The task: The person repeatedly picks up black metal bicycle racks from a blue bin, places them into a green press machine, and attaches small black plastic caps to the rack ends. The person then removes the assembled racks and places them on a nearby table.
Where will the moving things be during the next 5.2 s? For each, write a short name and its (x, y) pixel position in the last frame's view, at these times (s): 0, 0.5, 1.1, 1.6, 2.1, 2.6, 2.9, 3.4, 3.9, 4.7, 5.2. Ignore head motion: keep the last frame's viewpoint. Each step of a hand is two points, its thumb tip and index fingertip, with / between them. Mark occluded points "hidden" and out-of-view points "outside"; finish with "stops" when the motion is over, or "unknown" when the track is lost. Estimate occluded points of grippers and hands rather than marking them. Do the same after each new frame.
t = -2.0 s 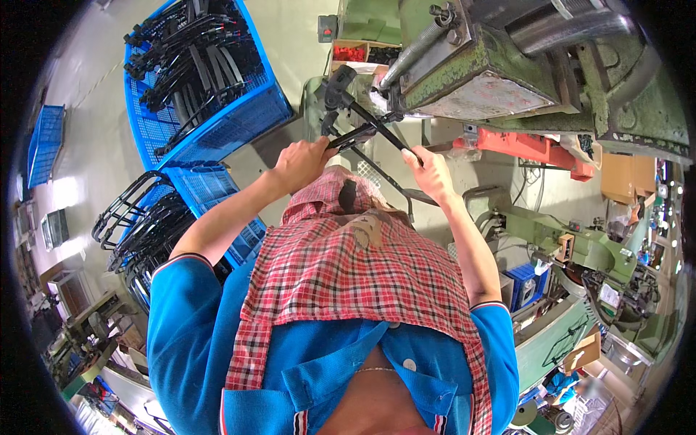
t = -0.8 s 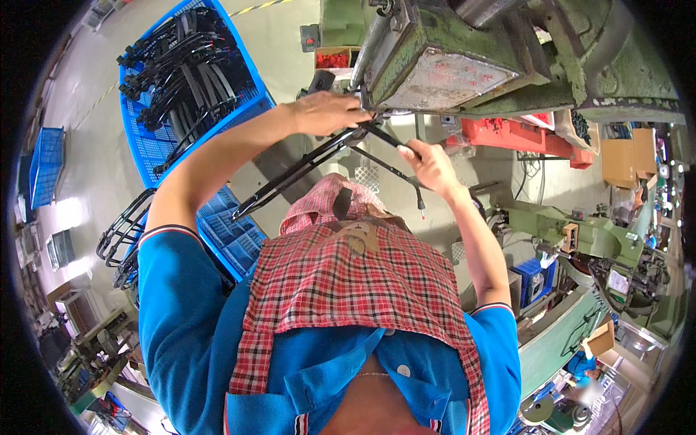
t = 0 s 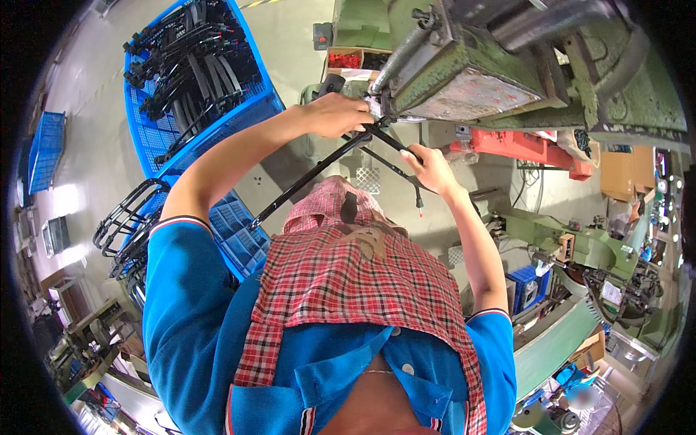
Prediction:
black tubular metal folding rack: (371, 129) (368, 135) (376, 147) (360, 142) (365, 142) (362, 143) (356, 145) (357, 146) (360, 147) (362, 139) (362, 140)
small black plastic cap: hidden hidden hidden hidden hidden (392, 64) (364, 91) (370, 108) hidden hidden hidden
left hand: (362, 132)/(371, 123) (360, 138)/(376, 121) (404, 81)/(400, 76) (379, 72)/(378, 71) (383, 75)/(383, 75) (388, 81)/(389, 72) (365, 104)/(372, 94) (377, 133)/(378, 121) (367, 144)/(365, 116) (310, 181)/(311, 162) (350, 137)/(376, 121)
right hand: (404, 155)/(413, 159) (399, 160)/(409, 165) (408, 173)/(416, 173) (389, 166)/(397, 169) (394, 168)/(403, 170) (395, 168)/(408, 174) (390, 167)/(401, 171) (388, 168)/(399, 173) (388, 169)/(397, 164) (386, 155)/(389, 128) (391, 164)/(396, 128)

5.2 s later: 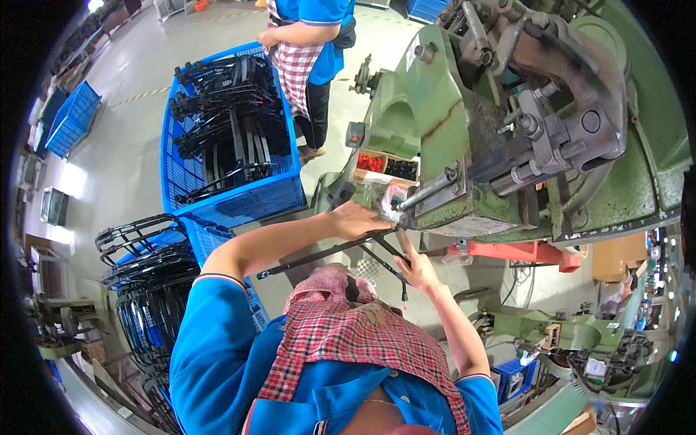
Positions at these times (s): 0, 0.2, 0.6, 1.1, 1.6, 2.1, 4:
black tubular metal folding rack: (375, 236) (375, 235) (374, 236) (381, 225) (388, 228) (389, 231) (392, 226)
left hand: (366, 232)/(390, 221) (363, 234)/(385, 226) (358, 226)/(388, 222) (369, 215)/(393, 211) (383, 221)/(392, 216) (383, 226)/(394, 217) (388, 229)/(398, 217)
right hand: (396, 260)/(405, 229) (393, 263)/(403, 229) (393, 263)/(403, 228) (393, 253)/(396, 224) (400, 255)/(403, 233) (401, 257)/(404, 240) (403, 256)/(408, 250)

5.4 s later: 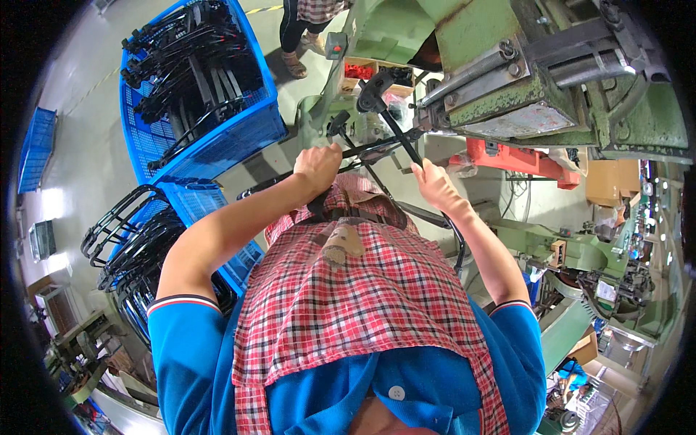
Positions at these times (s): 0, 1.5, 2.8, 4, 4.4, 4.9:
left hand: (329, 162)/(328, 156) (332, 167)/(333, 159) (325, 168)/(325, 160) (364, 64)/(362, 57) (401, 144)/(398, 134) (362, 153)/(359, 132)
right hand: (413, 165)/(423, 172) (413, 169)/(423, 175) (404, 148)/(409, 159) (408, 162)/(412, 160) (406, 152)/(408, 159) (411, 159)/(417, 166)

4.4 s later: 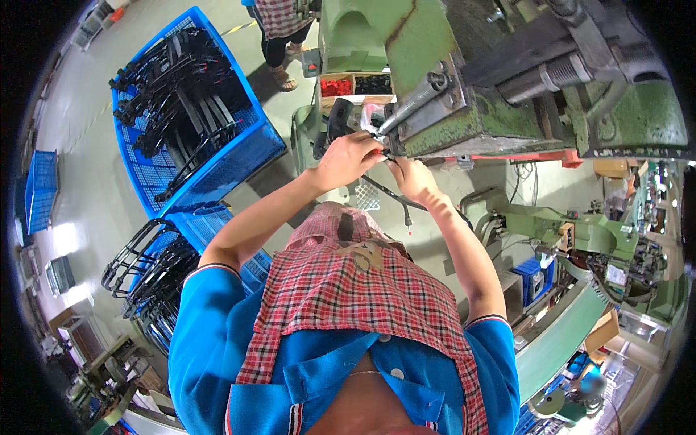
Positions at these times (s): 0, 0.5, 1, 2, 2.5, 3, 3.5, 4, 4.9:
black tubular metal folding rack: (383, 156) (377, 155) (377, 156) (381, 153) (387, 218) (522, 238) (508, 237) (419, 273) (448, 281)
small red plastic cap: (382, 152) (380, 152) (382, 154) (386, 153) (389, 217) hidden hidden hidden hidden
left hand: (380, 160)/(377, 150) (344, 174)/(339, 154) (320, 194)/(318, 182) (322, 194)/(318, 182) (329, 243)/(324, 241) (476, 255)/(467, 253) (459, 255)/(448, 249) (400, 309)/(412, 294) (436, 283)/(438, 275)
right hand: (390, 164)/(395, 169) (395, 170)/(404, 175) (396, 170)/(404, 175) (403, 168)/(412, 176) (405, 240)/(410, 236) (536, 287)/(551, 284) (549, 300)/(546, 304) (439, 284)/(450, 283) (445, 291)/(453, 289)

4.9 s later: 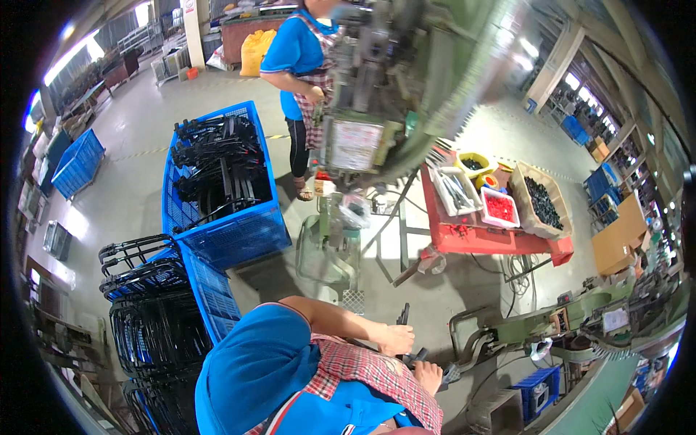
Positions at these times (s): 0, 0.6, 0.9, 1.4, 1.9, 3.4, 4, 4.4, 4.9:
black tubular metal folding rack: (411, 357) (493, 360) (516, 348) (539, 337) (544, 337) (552, 340) (527, 360) (544, 345) (543, 346)
left hand: (397, 357)/(400, 350) (505, 355)/(493, 343) (531, 344)/(518, 335) (544, 325)/(554, 320) (546, 329)/(556, 323) (555, 313)/(558, 314) (553, 319)/(552, 319) (549, 323)/(547, 324) (548, 322)/(548, 324)
right hand: (408, 368)/(418, 367) (490, 374)/(497, 371) (516, 362)/(521, 360) (537, 354)/(541, 351) (543, 352)/(546, 348) (550, 345)/(550, 344) (528, 368)/(533, 361) (542, 352)/(546, 347) (542, 353)/(545, 348)

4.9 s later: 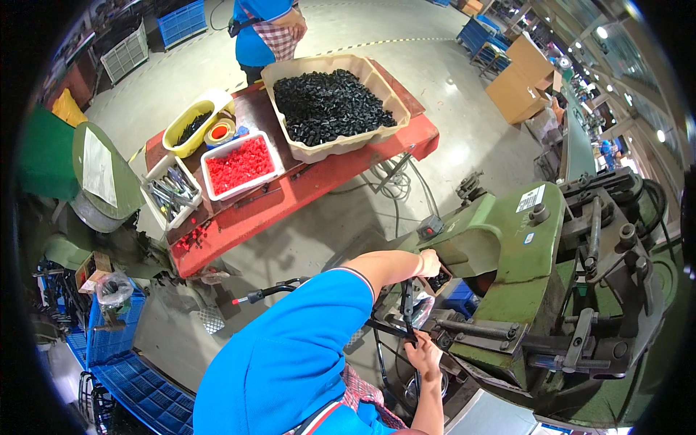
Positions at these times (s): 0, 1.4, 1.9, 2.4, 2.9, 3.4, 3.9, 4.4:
small black plastic cap: hidden (409, 299) (393, 307) (396, 306) (419, 323) hidden hidden hidden
left hand: (424, 274)/(426, 274) (406, 310)/(411, 303) (388, 317)/(395, 310) (394, 315)/(400, 310) (413, 323)/(413, 315) (387, 322)/(413, 312) (384, 312)/(410, 311) (392, 306)/(415, 314)
right hand: (407, 343)/(413, 333) (408, 336)/(413, 325) (408, 334)/(413, 324) (404, 335)/(414, 332) (401, 332)/(412, 326) (405, 334)/(416, 326) (410, 333)/(417, 323) (414, 330)/(421, 320)

